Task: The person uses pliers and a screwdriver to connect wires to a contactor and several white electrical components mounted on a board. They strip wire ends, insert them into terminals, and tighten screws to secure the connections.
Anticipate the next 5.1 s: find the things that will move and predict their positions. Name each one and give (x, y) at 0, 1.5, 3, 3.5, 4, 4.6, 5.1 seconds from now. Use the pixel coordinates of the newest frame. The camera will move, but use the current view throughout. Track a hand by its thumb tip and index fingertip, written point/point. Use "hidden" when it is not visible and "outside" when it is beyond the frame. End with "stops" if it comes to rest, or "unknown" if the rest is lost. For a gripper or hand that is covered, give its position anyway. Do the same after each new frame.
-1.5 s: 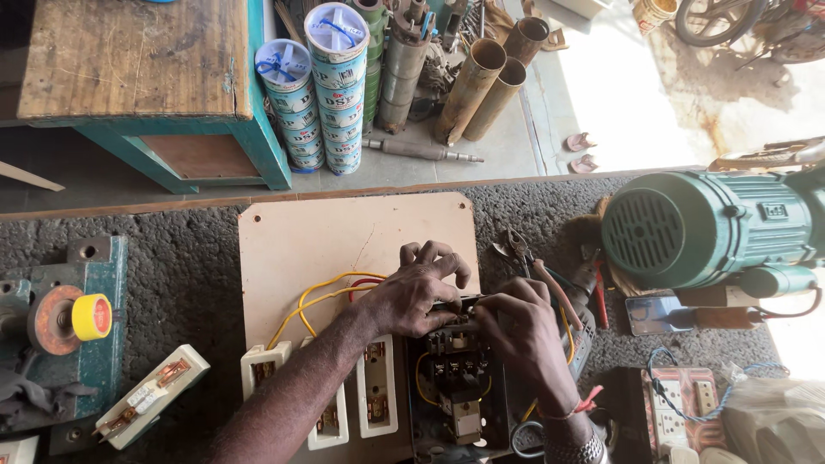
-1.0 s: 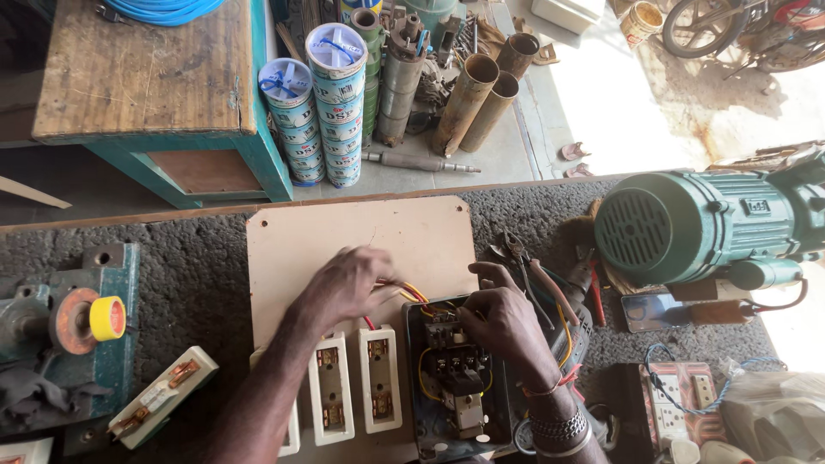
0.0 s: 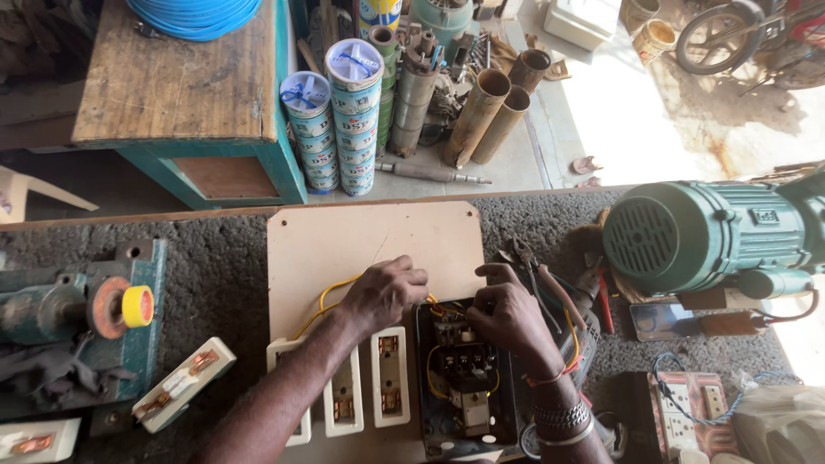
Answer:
bunch of yellow and red wires: (387, 284) (375, 283) stops
left hand: (408, 278)/(413, 298) (462, 312)/(464, 300) (458, 299)/(457, 305) (463, 299)/(459, 305) (463, 301)/(460, 305) (462, 302)/(459, 305) (458, 307)/(457, 308)
right hand: (470, 313)/(480, 317) (471, 306)/(476, 300) (493, 328)/(486, 311) (486, 320)/(480, 304) (487, 323)/(479, 302) (485, 332)/(480, 305) (476, 330)/(475, 303)

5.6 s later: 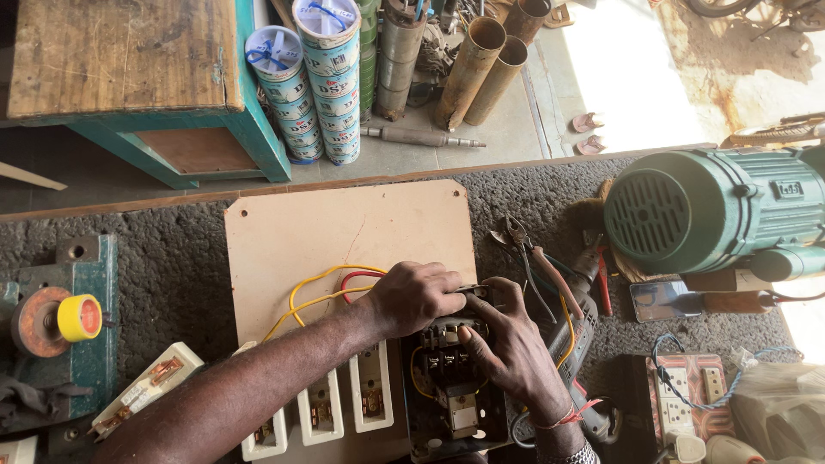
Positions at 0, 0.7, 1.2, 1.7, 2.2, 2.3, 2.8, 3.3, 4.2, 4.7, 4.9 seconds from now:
right hand: (461, 334)/(466, 295) (457, 342)/(468, 301) (470, 336)/(469, 300) (468, 336)/(468, 297) (484, 335)/(469, 299) (484, 337)/(470, 299) (469, 335)/(469, 299) stops

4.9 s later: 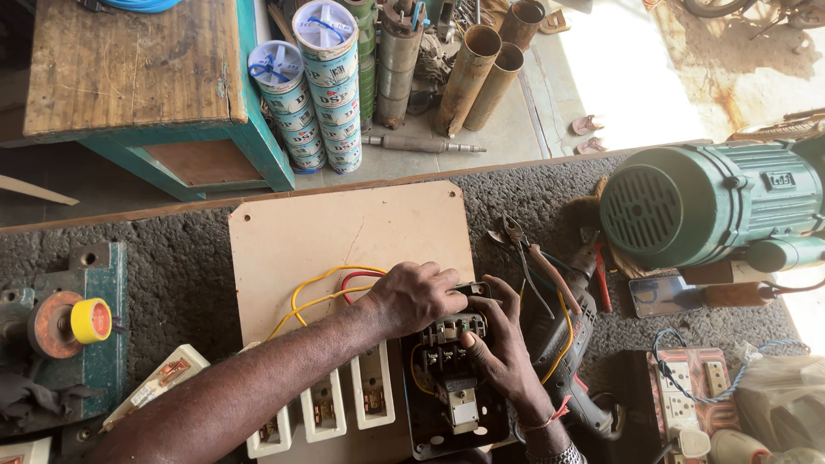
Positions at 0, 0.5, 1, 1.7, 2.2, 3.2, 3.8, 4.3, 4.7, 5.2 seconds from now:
left hand: (449, 298)/(446, 298) (445, 291)/(450, 295) (446, 294)/(452, 295) (442, 324)/(443, 262) (450, 327)/(456, 255) (438, 311)/(440, 300) (476, 340)/(445, 299) (470, 323)/(450, 294) (452, 294)/(432, 300) (441, 292)/(443, 300)
right hand: (461, 335)/(466, 300) (461, 333)/(464, 299) (464, 328)/(465, 297) (458, 332)/(461, 296) (446, 347)/(460, 292) (454, 343)/(463, 293) (462, 335)/(461, 292) (457, 336)/(461, 298) (456, 343)/(462, 302) (448, 349)/(461, 299)

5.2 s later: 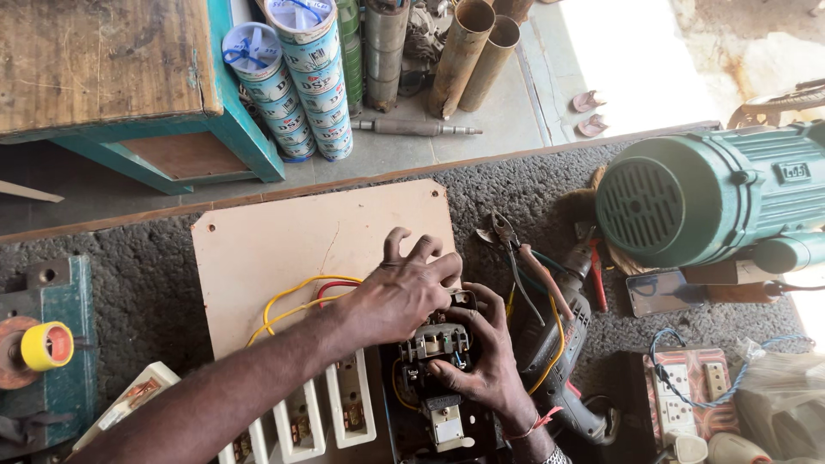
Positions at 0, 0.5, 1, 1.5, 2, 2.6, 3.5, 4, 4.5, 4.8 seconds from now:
green-handled screwdriver with yellow shaft: hidden hidden hidden hidden hidden hidden (513, 286) outside (558, 384) (584, 396)
left hand: (421, 305)/(424, 312) (424, 291)/(411, 290) (423, 300)/(429, 310) (423, 293)/(431, 309) (429, 304)/(433, 310) (433, 302)/(433, 308) (414, 296)/(436, 307) (419, 296)/(438, 302) (437, 291)/(446, 300) (435, 301)/(445, 302)
right hand: (428, 368)/(444, 311) (431, 370)/(446, 314) (556, 306)/(560, 286) (563, 356)/(574, 350) (487, 406)/(496, 374) (482, 396)/(487, 362) (509, 356)/(512, 365) outside (630, 443)/(606, 391) (640, 439)/(630, 398)

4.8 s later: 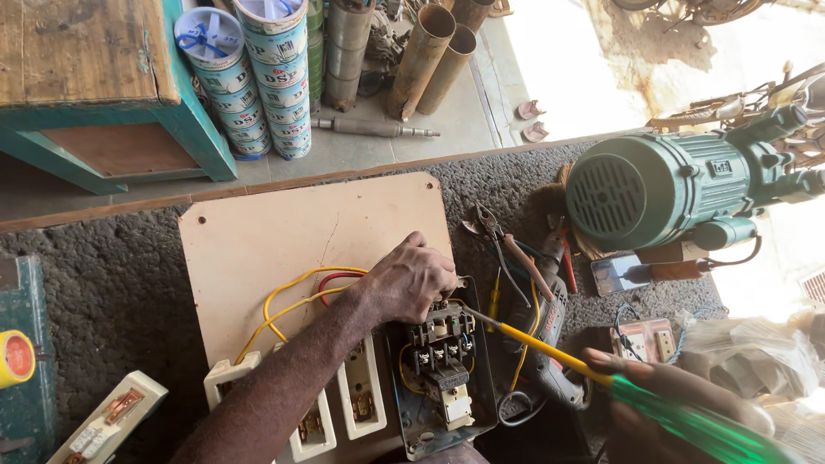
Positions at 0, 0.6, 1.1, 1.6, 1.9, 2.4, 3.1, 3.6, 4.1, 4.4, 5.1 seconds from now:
green-handled screwdriver with yellow shaft: (583, 369) (549, 366) (536, 354) (523, 351) (523, 351) (527, 357) (519, 365) (521, 357) (491, 371) (510, 353) (507, 380)
right hand: (633, 400)/(623, 366) (566, 386)/(604, 366) (551, 382)/(652, 400) (663, 407)/(573, 334) (652, 393)/(575, 345) (660, 427)/(577, 356) (627, 425)/(554, 365) (643, 414)/(564, 356) outside (673, 393)/(580, 394) outside/(577, 446)

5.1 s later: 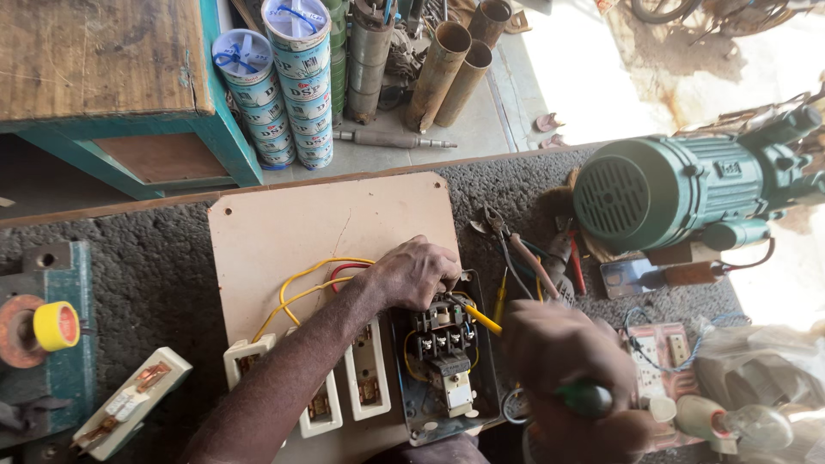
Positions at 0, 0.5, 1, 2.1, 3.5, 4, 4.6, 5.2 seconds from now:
green-handled screwdriver with yellow shaft: (500, 331) (512, 336) (518, 323) (510, 325) hidden (579, 311) stops
bunch of yellow and red wires: (338, 269) (343, 268) (343, 268) (341, 265) (349, 275) (355, 271) (339, 278) (345, 294)
left hand: (434, 282)/(447, 286) (435, 276)/(458, 282) (439, 284)/(448, 285) (441, 286)/(443, 283) (372, 250)/(378, 240) (357, 276)/(369, 279) (338, 293)/(347, 279) (296, 410)/(235, 381)
right hand: (666, 408)/(566, 391) (660, 399)/(573, 384) (645, 355)/(596, 381) (635, 455)/(614, 417) (534, 250)/(550, 243) (441, 321)/(440, 291) (436, 332)/(440, 288) (463, 324)/(455, 301)

